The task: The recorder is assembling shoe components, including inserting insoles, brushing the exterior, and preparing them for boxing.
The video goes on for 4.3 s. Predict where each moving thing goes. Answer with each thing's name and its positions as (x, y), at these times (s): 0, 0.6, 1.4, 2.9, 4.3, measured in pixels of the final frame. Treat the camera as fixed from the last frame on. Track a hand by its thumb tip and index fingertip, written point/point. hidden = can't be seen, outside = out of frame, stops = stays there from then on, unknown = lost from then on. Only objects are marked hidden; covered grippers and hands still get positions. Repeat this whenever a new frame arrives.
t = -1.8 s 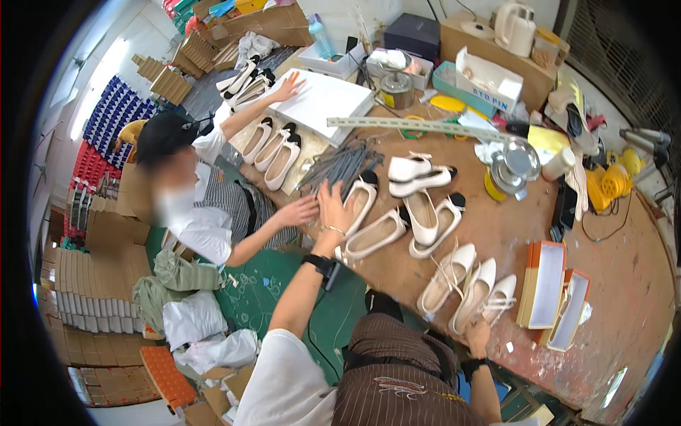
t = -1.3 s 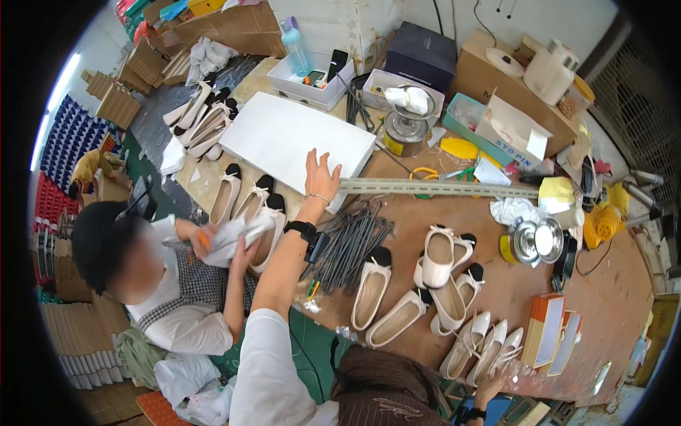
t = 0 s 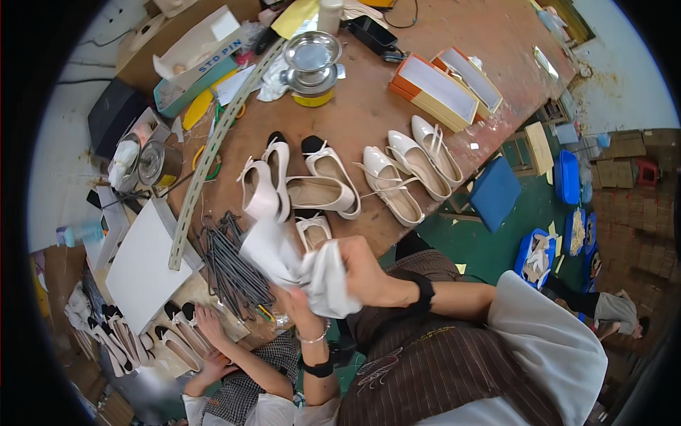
white pointed flat shoe with straps: (418, 165) (412, 162) (418, 175) (403, 163) (419, 164)
white tissue paper sheet: (303, 268) (423, 170) (408, 152) hidden hidden
white tissue paper sheet: hidden hidden hidden (153, 267) (307, 234)
left hand: (299, 287)/(271, 265) (396, 163)/(396, 134) (403, 168)/(394, 138) (156, 263)/(151, 269) (375, 270)/(334, 263)
right hand: (319, 280)/(309, 260) (427, 179)/(425, 169) (411, 153)/(404, 143) (381, 194)/(376, 186) (323, 221)/(304, 192)

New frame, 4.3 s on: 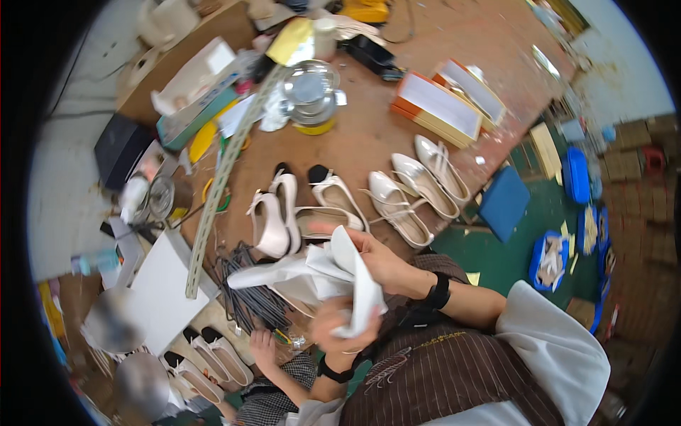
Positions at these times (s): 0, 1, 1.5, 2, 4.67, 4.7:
white tissue paper sheet: (319, 277) (447, 200) (440, 176) (433, 162) stops
left hand: (385, 309)/(346, 305) (426, 175)/(426, 145) (426, 170)/(424, 140) (429, 172)/(422, 147) (412, 241)/(393, 224) (418, 237)/(393, 219)
right hand: (334, 261)/(315, 233) (457, 201)/(455, 189) (454, 187)/(445, 172) (439, 165)/(431, 147) (430, 254)/(420, 224) (437, 247)/(425, 220)

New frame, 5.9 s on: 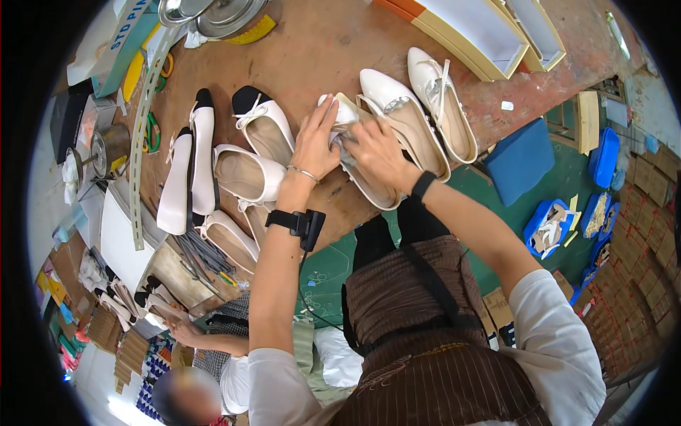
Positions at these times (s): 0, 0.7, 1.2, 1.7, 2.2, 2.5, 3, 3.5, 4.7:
white pointed flat shoe with straps: (405, 122) (405, 122) (398, 117) hidden hidden hidden hidden hidden (390, 123)
white pointed flat shoe with straps: (360, 154) (364, 155) (346, 137) (436, 249) (306, 274) (348, 278) (343, 269) (325, 267) (345, 161)
white tissue paper sheet: (343, 141) (347, 133) (342, 132) (392, 194) hidden hidden hidden hidden (339, 143)
left hand: (334, 143)/(336, 102) (349, 140)/(316, 104) (377, 168)/(355, 165) (459, 325)/(439, 241) (359, 318)/(312, 280) (339, 351)/(362, 258) (315, 340)/(359, 265) (305, 334)/(341, 258) (227, 214)/(224, 215)
right hand: (359, 154)/(349, 139) (357, 134)/(348, 109) (440, 145)/(443, 129) unknown

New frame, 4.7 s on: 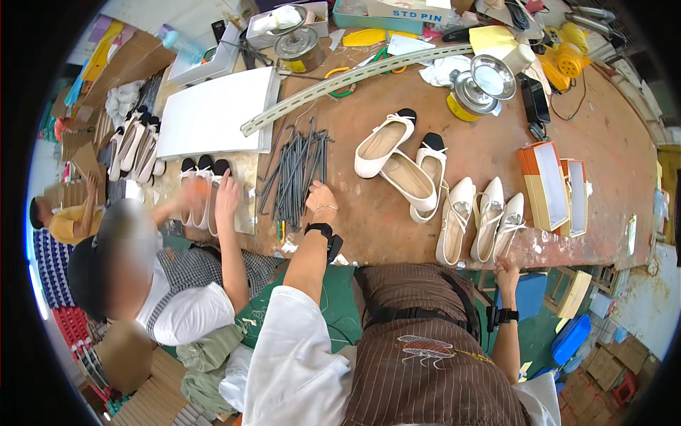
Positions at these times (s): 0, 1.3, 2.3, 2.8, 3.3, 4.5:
white pointed flat shoe with straps: (509, 228) (498, 223) (531, 236) (545, 232) (568, 244) (594, 263)
white tissue paper sheet: (513, 219) (502, 216) (533, 218) (543, 213) (570, 217) (594, 227)
gray plastic shoe support stick: (322, 170) (526, 216) (557, 290) (576, 260) (575, 247) (579, 247)
small bunch of gray support sticks: (319, 170) (527, 217) (536, 224) stops
left hand: (322, 188)/(317, 187) (485, 248)/(480, 244) (520, 230)/(530, 230) (533, 232)/(543, 223) (574, 265)/(549, 226) (600, 274)/(587, 236)
right hand: (499, 264)/(498, 259) (530, 237)/(529, 233) (562, 271)/(554, 277) (580, 281)/(579, 264) (577, 272)/(568, 270) (578, 272)/(577, 251)

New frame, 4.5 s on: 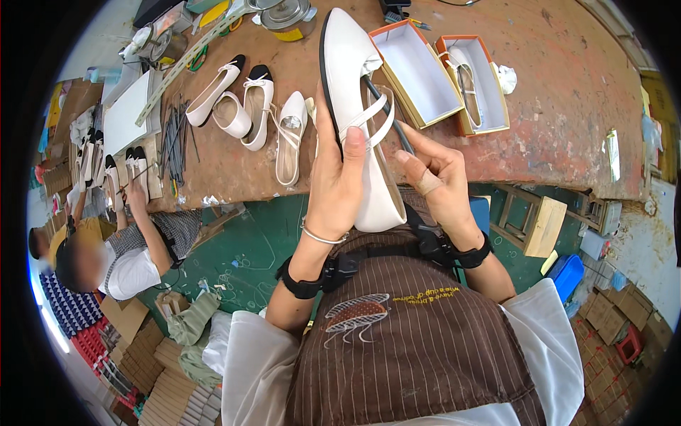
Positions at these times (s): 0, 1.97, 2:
white pointed flat shoe with straps: (360, 119) (321, 134) (318, 133)
white tissue paper sheet: (370, 66) (287, 106) (283, 106)
gray plastic shoe support stick: (389, 115) (321, 123) (321, 124)
left hand: (363, 133)/(322, 80) (301, 125)/(322, 117) (295, 129)/(314, 119)
right hand: (399, 157)/(397, 125) (352, 165)/(354, 134) (346, 171)/(348, 135)

